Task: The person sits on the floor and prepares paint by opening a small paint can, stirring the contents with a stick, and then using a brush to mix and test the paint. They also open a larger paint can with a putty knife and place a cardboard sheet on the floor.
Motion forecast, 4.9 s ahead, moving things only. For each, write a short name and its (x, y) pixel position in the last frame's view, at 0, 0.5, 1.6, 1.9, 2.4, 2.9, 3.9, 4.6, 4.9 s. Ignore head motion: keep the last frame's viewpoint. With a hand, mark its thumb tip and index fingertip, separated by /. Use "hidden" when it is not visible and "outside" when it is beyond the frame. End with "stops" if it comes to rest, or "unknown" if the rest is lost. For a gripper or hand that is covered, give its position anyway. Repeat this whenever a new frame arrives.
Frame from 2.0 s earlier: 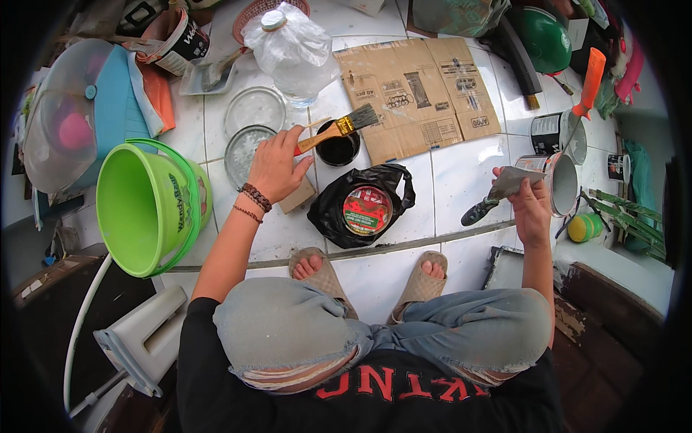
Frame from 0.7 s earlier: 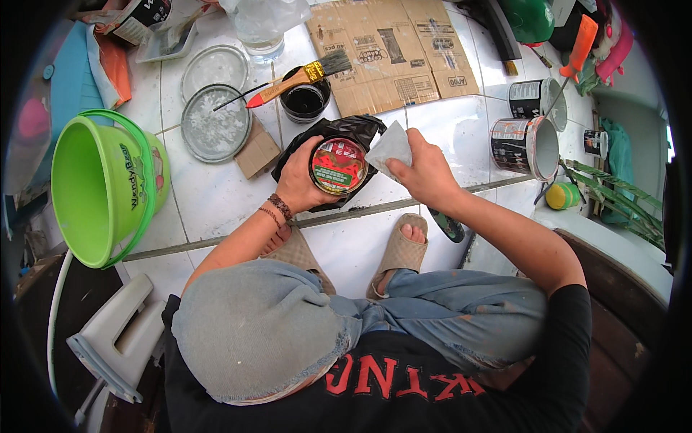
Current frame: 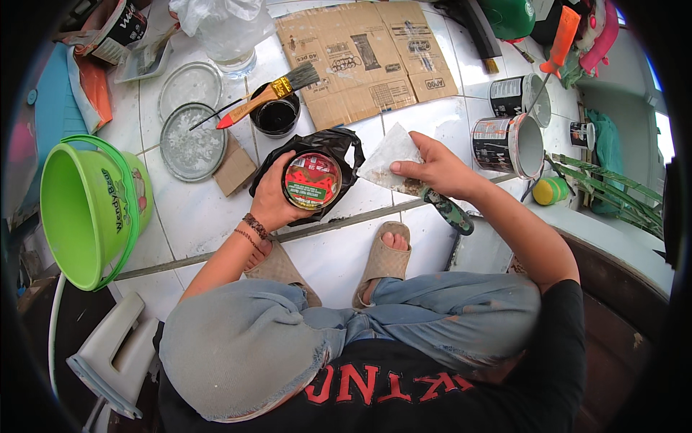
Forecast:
putty knife with green handle: (416, 182) (412, 236) (459, 182) (434, 248) (430, 231) (488, 190) (436, 221) (433, 220) (442, 239)
left hand: (315, 207)/(293, 152) (259, 224)/(245, 192) (262, 239)/(257, 221) (263, 238)/(257, 220) (264, 237)/(259, 220) (261, 238)/(258, 220) (262, 236)/(258, 219) (267, 263)/(269, 253) (267, 256)/(263, 251)
right hand: (395, 162)/(395, 148) (410, 222)/(407, 227) (470, 214)/(481, 197) (433, 277)/(440, 259) (433, 263)/(445, 245) (488, 221)/(476, 219) (443, 237)/(441, 241) (439, 264)/(438, 231) (452, 264)/(451, 232)

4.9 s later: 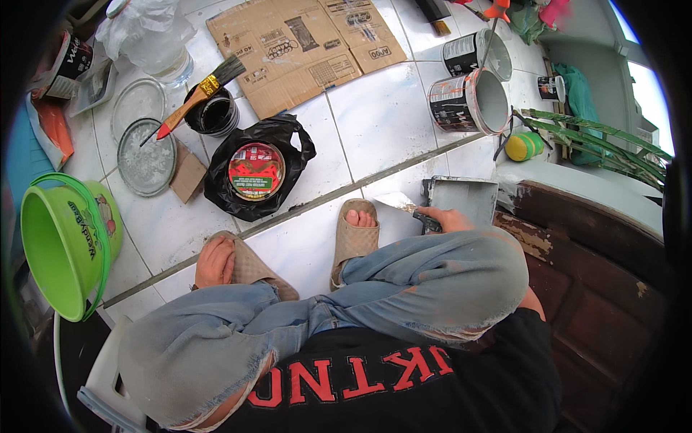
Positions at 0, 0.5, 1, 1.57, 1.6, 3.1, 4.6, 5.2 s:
putty knife with green handle: (411, 211) (357, 152) (351, 149) (366, 152) (368, 153) (333, 145) (371, 132) (369, 152)
left hand: (233, 256)/(229, 251) (209, 178)/(178, 186) (280, 184)/(281, 180) (295, 155)/(272, 192) (303, 155)/(280, 187) (265, 225)/(261, 191) (281, 176)/(270, 178) (281, 173)/(273, 178)
right hand: (425, 235)/(419, 203) (392, 163)/(396, 171) (386, 161)/(383, 183) (356, 158)/(367, 174) (358, 161)/(369, 177) (316, 149)/(335, 161) (369, 145)/(371, 131) (384, 171)/(378, 150)

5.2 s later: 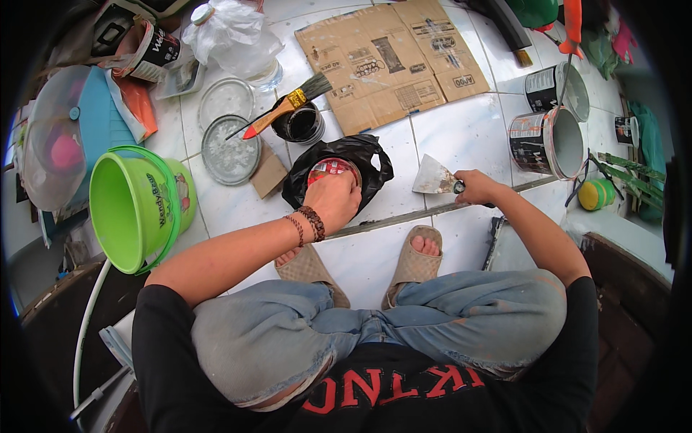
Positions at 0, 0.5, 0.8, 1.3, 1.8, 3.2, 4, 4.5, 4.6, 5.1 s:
putty knife with green handle: (447, 182) (461, 190) (463, 189) (462, 188) (462, 189) (463, 195) stops
round paint can lid with red and green label: (334, 171) (337, 170) (336, 169) (333, 169) (332, 172) (295, 194) (288, 186) (244, 193) (253, 193) (259, 172)
left hand: (358, 189)/(350, 192) (363, 189)/(357, 190) (364, 192)/(358, 190) (365, 182)/(353, 186) (361, 189)/(351, 192) (277, 204)/(284, 202) (259, 191)/(272, 183) (229, 208)/(234, 204) (235, 207)/(240, 203) (233, 182)/(240, 178)
right hand: (458, 203)/(456, 180) (472, 210)/(474, 190) (473, 209)/(475, 188) (472, 207)/(474, 188) (471, 206)/(472, 188) (471, 213)/(474, 193) (479, 219)/(481, 196) (473, 217)/(475, 194) stops

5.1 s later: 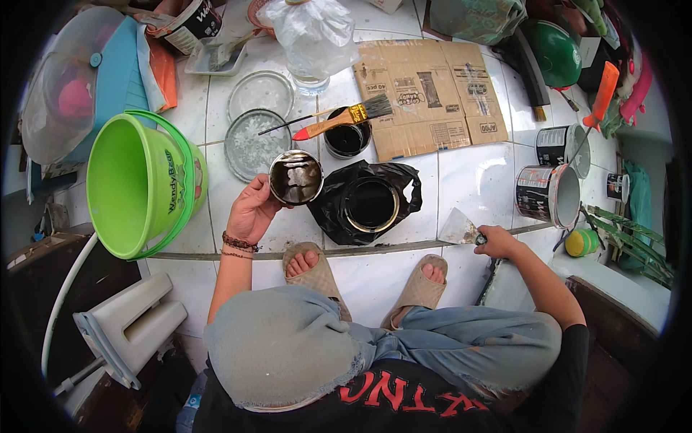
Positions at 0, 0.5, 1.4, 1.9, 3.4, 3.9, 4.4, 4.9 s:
putty knife with green handle: (470, 234) (457, 221) (458, 185) (461, 192) stops
round paint can lid with red and green label: (295, 178) (473, 119) (434, 134) stops
thin paint-stained stirring stick: (296, 120) (296, 120) (296, 120) (295, 120) (366, 190) (401, 215) (380, 216) (375, 189)
left hand: (265, 182)/(274, 179) (463, 108)/(461, 114) (486, 204)/(477, 200) (260, 142)/(252, 150) (325, 199)/(332, 187) (269, 156)/(265, 171) (331, 254)/(325, 257) (333, 249)/(325, 255)
right hand: (477, 253)/(480, 234) (464, 239)/(464, 222) (455, 209)/(465, 206) (482, 217)/(484, 208) (346, 195)/(341, 161) (411, 223)/(411, 212) (383, 221)/(383, 215) (378, 195)/(379, 190)

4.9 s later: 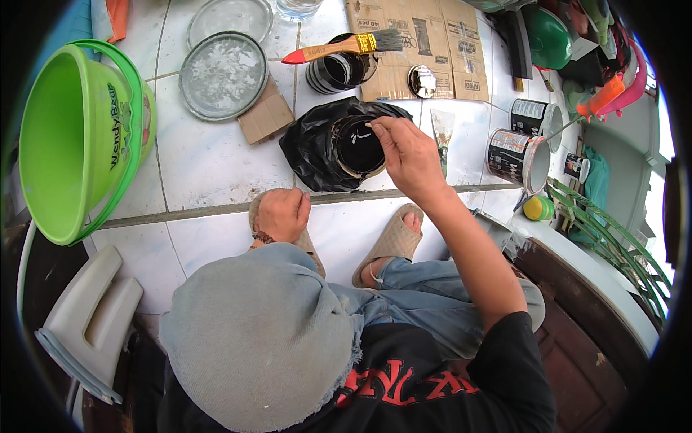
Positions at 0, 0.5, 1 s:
thin paint-stained stirring stick: (365, 129) (361, 150) (385, 126)
right hand: (377, 136)/(378, 130) (371, 150)/(371, 146) (376, 136)/(379, 132)

